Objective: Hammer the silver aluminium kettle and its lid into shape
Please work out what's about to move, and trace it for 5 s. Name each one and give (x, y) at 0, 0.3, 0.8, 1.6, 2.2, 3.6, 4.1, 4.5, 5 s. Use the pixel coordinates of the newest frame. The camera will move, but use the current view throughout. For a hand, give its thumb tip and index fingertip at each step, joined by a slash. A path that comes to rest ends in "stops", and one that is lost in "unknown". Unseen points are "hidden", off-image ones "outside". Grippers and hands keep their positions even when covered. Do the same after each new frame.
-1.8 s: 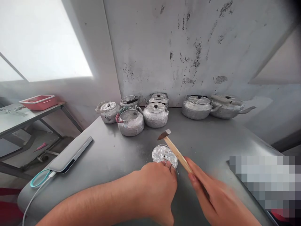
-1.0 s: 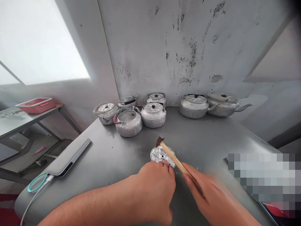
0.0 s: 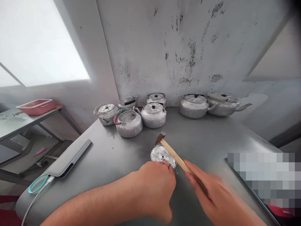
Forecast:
wooden-handled hammer: (179, 160) (180, 156) (180, 155) (178, 161) (184, 153) (180, 161) (177, 161) (179, 159) (177, 160)
left hand: (171, 210)/(169, 185) (171, 208)/(169, 185) (170, 209)/(169, 183) (171, 207)/(169, 185) (174, 194)/(167, 182) (171, 174)/(163, 146) (172, 173)/(161, 147) stops
right hand: (187, 174)/(175, 169) (187, 173)/(175, 166) (188, 172)/(178, 165) (188, 173)/(177, 171) (191, 167)/(186, 166) (182, 166)/(188, 182) (181, 166)/(181, 178) (181, 165)/(181, 181) (180, 166)/(184, 181)

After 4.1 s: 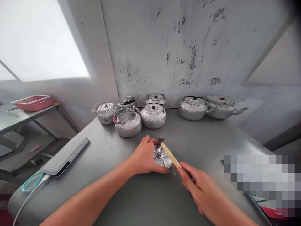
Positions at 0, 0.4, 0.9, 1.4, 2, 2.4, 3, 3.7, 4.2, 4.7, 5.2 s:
right hand: (179, 168)/(179, 179) (179, 166)/(179, 182) (178, 167)/(182, 182) (176, 167)/(177, 181) (177, 166)/(180, 181) (177, 166)/(178, 179) (177, 166)/(183, 183) stops

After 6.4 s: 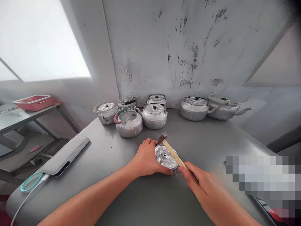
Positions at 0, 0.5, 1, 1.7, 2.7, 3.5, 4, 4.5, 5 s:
wooden-handled hammer: (179, 161) (178, 162) (177, 165) (177, 165) (186, 160) (188, 160) (189, 159) (190, 158) (186, 161)
dented aluminium kettle lid: (166, 157) (166, 157) (166, 158) (165, 159) (164, 159) (163, 157) (163, 155) (161, 152) (163, 155)
left hand: (173, 173)/(161, 147) (172, 177)/(161, 147) (173, 178)/(163, 148) (169, 178)/(161, 148) (167, 180)/(164, 143) (170, 178)/(163, 145) (169, 176)/(163, 142) (165, 170)/(163, 139) (163, 157)/(164, 145)
right hand: (180, 167)/(188, 184) (181, 169)/(191, 188) (178, 171)/(187, 189) (180, 172)/(188, 191) (189, 165)/(195, 185) (191, 164)/(194, 183) (192, 163)/(194, 183) (192, 163)/(195, 183) (189, 167)/(193, 186)

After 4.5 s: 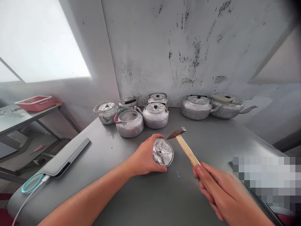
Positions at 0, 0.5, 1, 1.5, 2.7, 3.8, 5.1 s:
wooden-handled hammer: (193, 159) (188, 162) (191, 160) (191, 160) (191, 160) (187, 163) (177, 168)
dented aluminium kettle lid: (163, 153) (164, 155) (162, 156) (158, 160) (160, 156) (159, 158) (165, 160)
left hand: (167, 171)/(164, 139) (165, 158)/(165, 146) (165, 149)/(166, 149) (162, 151)/(162, 153) (164, 156)/(163, 149) (160, 178)/(159, 146) (173, 184)/(161, 147)
right hand: (195, 165)/(199, 186) (192, 169)/(196, 188) (195, 169)/(199, 189) (194, 167)/(197, 188) (193, 166)/(198, 188) (192, 170)/(193, 190) (178, 172)/(184, 193)

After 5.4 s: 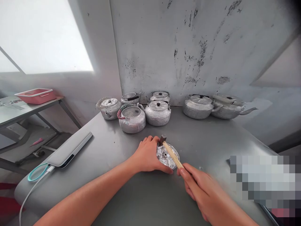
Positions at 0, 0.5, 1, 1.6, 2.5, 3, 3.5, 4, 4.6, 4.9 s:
wooden-handled hammer: (178, 163) (180, 162) (181, 162) (179, 165) (180, 164) (182, 164) (182, 163) (184, 160) (181, 163) (183, 160)
right hand: (180, 168)/(186, 187) (181, 167)/(185, 186) (183, 167)/(187, 188) (182, 168)/(190, 191) (182, 170)/(190, 190) (186, 169)/(188, 189) (187, 168)/(191, 190) (185, 168)/(188, 187) (184, 167)/(189, 188) (185, 168)/(190, 188)

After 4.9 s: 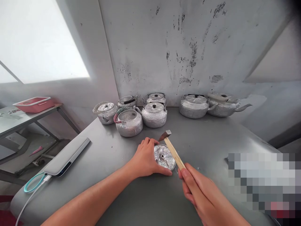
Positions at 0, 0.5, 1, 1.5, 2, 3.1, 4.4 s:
wooden-handled hammer: (179, 161) (185, 157) (184, 161) (179, 162) (180, 161) (180, 162) (178, 164)
left hand: (173, 176)/(160, 146) (173, 177)/(160, 147) (171, 177)/(160, 146) (171, 177)/(160, 146) (170, 177)/(160, 146) (170, 177)/(160, 146) (165, 173)/(161, 146)
right hand: (182, 170)/(188, 190) (189, 164)/(192, 184) (181, 170)/(183, 167) (182, 169)/(186, 185) (183, 168)/(190, 186) (184, 166)/(183, 179) (180, 169)/(190, 185)

